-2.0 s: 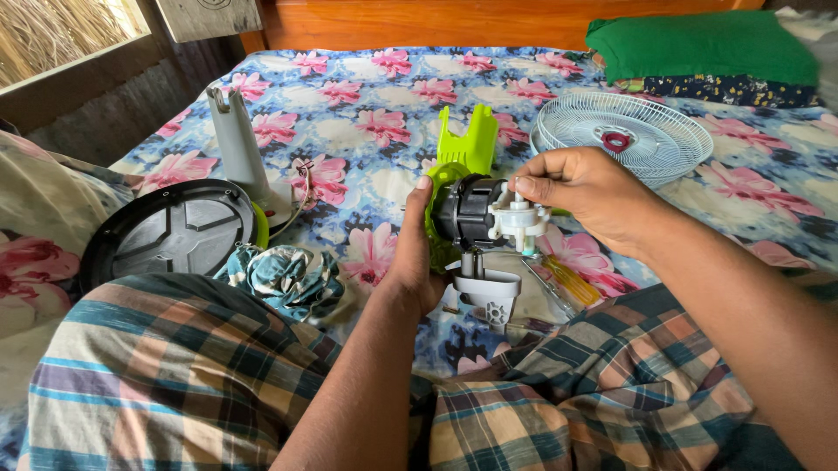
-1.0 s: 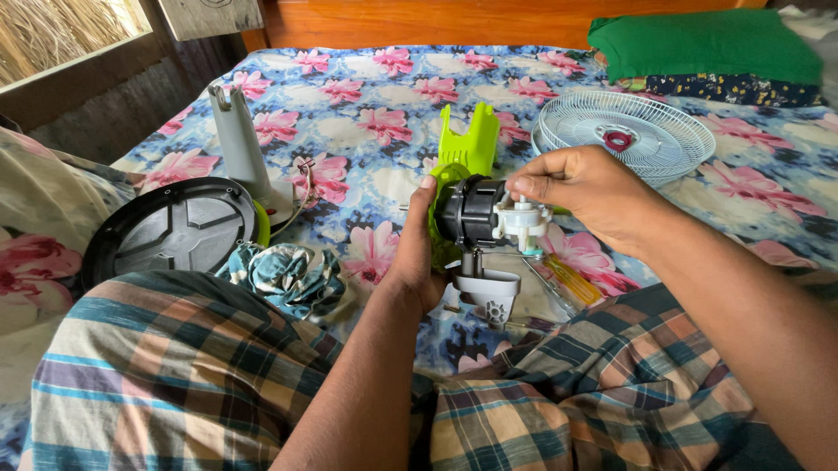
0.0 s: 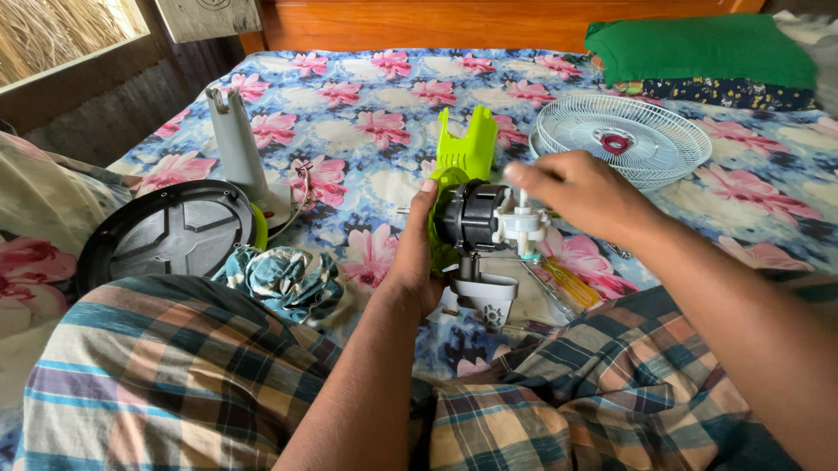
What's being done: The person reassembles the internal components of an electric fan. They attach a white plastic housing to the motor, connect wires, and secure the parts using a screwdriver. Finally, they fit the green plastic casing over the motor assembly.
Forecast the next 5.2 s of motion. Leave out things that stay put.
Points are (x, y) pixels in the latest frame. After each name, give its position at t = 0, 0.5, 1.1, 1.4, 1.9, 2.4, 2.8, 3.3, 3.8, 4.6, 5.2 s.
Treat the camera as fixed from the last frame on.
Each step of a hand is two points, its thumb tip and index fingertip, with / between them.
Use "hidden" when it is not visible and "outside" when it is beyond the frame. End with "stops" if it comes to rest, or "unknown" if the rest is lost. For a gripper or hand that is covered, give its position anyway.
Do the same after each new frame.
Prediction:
black fan motor assembly with green plate, white gearbox and wires: (473, 217) (473, 221) (470, 220) (460, 212) (417, 185) (413, 184) (416, 184) (415, 185) (410, 188) (419, 188) (411, 187)
left hand: (426, 185)/(467, 196) (431, 187)/(472, 200) (426, 185)/(472, 198) (412, 183)/(460, 186) (354, 185)/(414, 169) (349, 188)/(413, 171) (353, 191)/(411, 171) (353, 194)/(404, 176) (347, 192)/(412, 172) (357, 193)/(407, 174) (349, 188)/(415, 170)
right hand: (516, 171)/(534, 199) (513, 201)/(533, 214) (507, 197)/(520, 206) (530, 161)/(526, 191) (473, 216)/(456, 239) (455, 238)/(466, 248) (452, 241)/(469, 237) (450, 244)/(470, 237) (457, 232)/(464, 242) (448, 247)/(466, 238) (462, 234)/(464, 242)

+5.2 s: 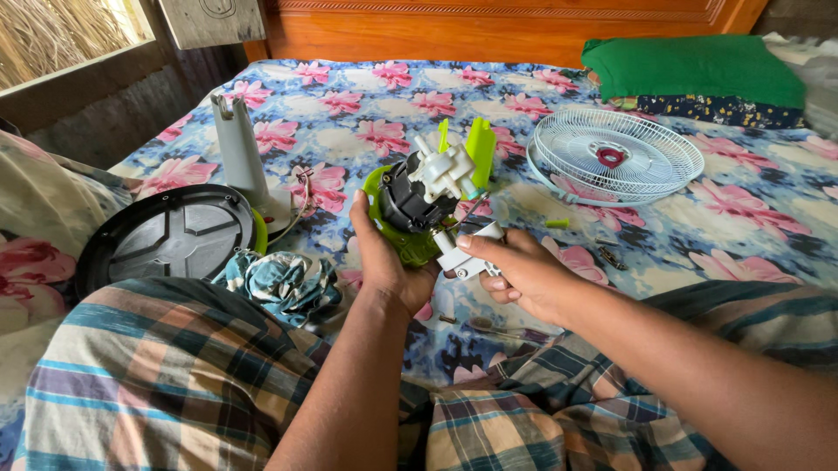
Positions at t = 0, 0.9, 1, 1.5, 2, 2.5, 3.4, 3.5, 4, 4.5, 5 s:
black fan motor assembly with green plate, white gearbox and wires: (416, 196) (418, 195) (419, 196) (416, 199) (413, 195) (423, 193) (424, 191) (427, 192) (432, 201) stops
left hand: (356, 196)/(421, 180) (359, 205)/(411, 183) (361, 206)/(411, 187) (358, 205)/(416, 191) (352, 198)/(415, 179) (363, 197)/(408, 183) (361, 191)/(422, 177) (364, 192)/(418, 181) (373, 200)/(420, 195) (372, 204)/(418, 201) (375, 204)/(420, 203)
right hand: (465, 243)/(467, 251) (451, 256)/(471, 227) (453, 251)/(473, 238) (461, 237)/(471, 255) (457, 240)/(467, 250) (449, 252)/(467, 234) (458, 245)/(466, 253) (453, 247)/(466, 246) (460, 252)/(464, 259) (464, 247)/(476, 263) (459, 252)/(465, 264)

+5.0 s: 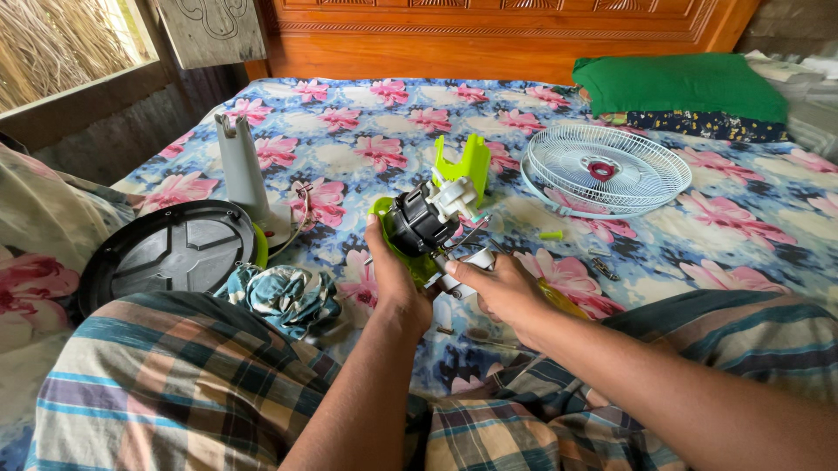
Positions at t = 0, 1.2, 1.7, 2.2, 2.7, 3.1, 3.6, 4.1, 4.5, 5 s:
black fan motor assembly with green plate, white gearbox and wires: (423, 221) (395, 215) (406, 209) (409, 210) (415, 210) (394, 199) (404, 214) (431, 224) (438, 228) (427, 226)
left hand: (369, 221)/(412, 219) (336, 223)/(388, 190) (350, 212)/(419, 186) (355, 214)/(427, 199) (355, 209)/(424, 195) (327, 207)/(391, 187) (343, 220)/(404, 208) (379, 223)/(425, 219) (390, 225)/(435, 226) (376, 228)/(422, 224)
right hand: (451, 267)/(456, 278) (504, 224)/(481, 257) (495, 250)/(490, 200) (481, 248)/(479, 239) (497, 249)/(493, 253) (562, 225)/(559, 230) (530, 241)/(524, 221) (459, 254)/(463, 255) (462, 253)/(467, 246) (461, 252)/(462, 250)

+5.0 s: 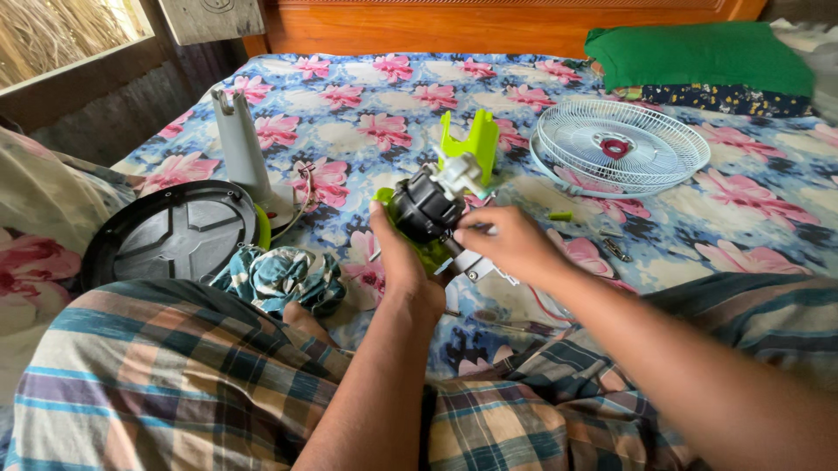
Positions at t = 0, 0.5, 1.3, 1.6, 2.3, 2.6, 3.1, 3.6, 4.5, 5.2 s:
black fan motor assembly with green plate, white gearbox and wires: (428, 207) (403, 202) (389, 201) (395, 200) (407, 203) (413, 201) (436, 206) (440, 209) (438, 209) (447, 220)
left hand: (373, 208)/(422, 204) (346, 217)/(415, 195) (339, 223)/(404, 198) (346, 223)/(409, 199) (352, 219)/(419, 198) (359, 212)/(425, 196) (377, 204)/(445, 202) (386, 209)/(450, 208) (385, 210)/(450, 206) (393, 211)/(458, 211)
right hand: (463, 233)/(464, 232) (521, 235)/(506, 229) (767, 115)/(755, 112) (778, 84)/(770, 79) (669, 179)/(618, 198) (602, 201)/(555, 221) (558, 196)/(531, 202) (562, 195)/(548, 187) (520, 196)/(506, 223) (513, 226)/(493, 230)

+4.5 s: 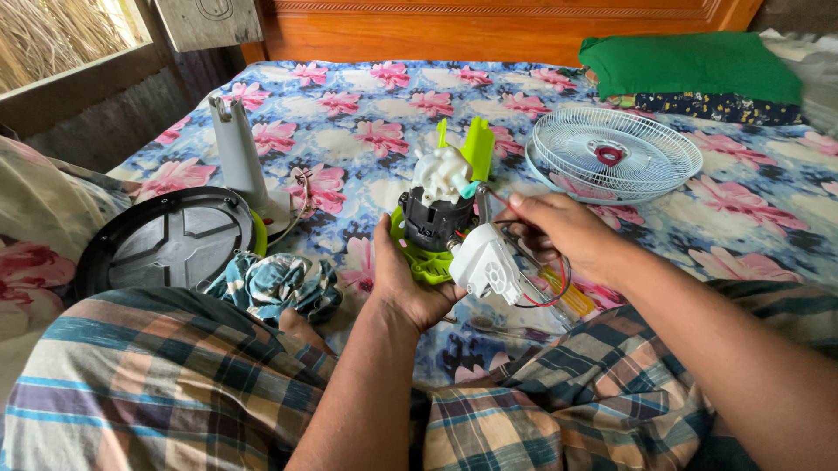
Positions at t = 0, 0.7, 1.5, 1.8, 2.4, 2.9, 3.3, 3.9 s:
black fan motor assembly with green plate, white gearbox and wires: (436, 215) (444, 225) (452, 235) (427, 231) (407, 217) (400, 214) (397, 212) (429, 211)
left hand: (383, 216)/(448, 211) (391, 217)/(455, 216) (399, 226)/(461, 233) (379, 226)/(436, 223) (355, 221)/(400, 214) (348, 221)/(391, 202) (343, 219)/(389, 203) (370, 212)/(414, 207)
right hand: (517, 201)/(504, 228) (510, 231)/(490, 235) (488, 218)/(509, 206) (507, 192)/(506, 193) (600, 175)/(591, 209) (672, 139)/(650, 185) (647, 170)/(659, 172) (495, 233)/(496, 239)

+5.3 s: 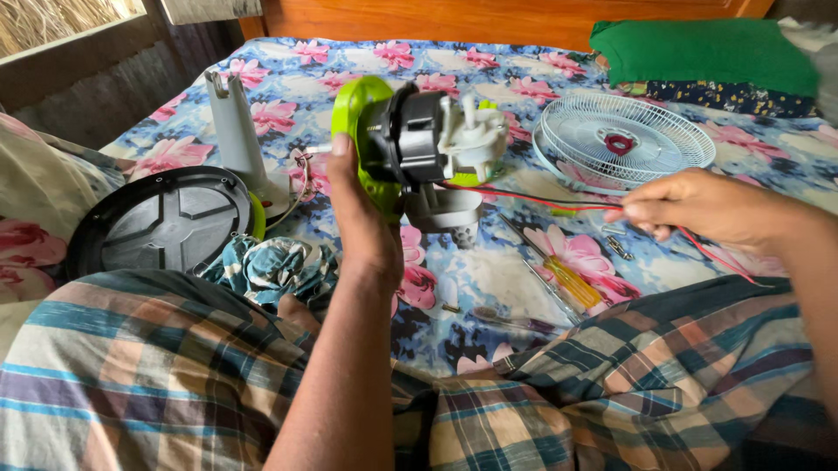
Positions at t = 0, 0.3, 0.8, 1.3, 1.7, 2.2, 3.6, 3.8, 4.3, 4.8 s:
black fan motor assembly with green plate, white gearbox and wires: (409, 136) (406, 129) (381, 164) (406, 183) (412, 180) (422, 181) (443, 184) (439, 181) (453, 184) (444, 187)
left hand: (336, 144)/(372, 124) (334, 127)/(372, 120) (317, 164)/(353, 158) (351, 173)/(388, 179) (359, 172)/(393, 181) (369, 170)/(403, 189) (406, 174)/(398, 193) (401, 175)/(404, 192) (422, 179)/(408, 192) (409, 177)/(407, 195)
right hand: (627, 209)/(618, 216) (649, 207)/(658, 230) (705, 91)/(691, 78) (497, 189)/(485, 182) (484, 211)/(474, 200) (464, 229)/(464, 218) (467, 229)/(466, 219) (474, 227)/(473, 216) (454, 238)/(468, 236) (468, 221)/(466, 234)

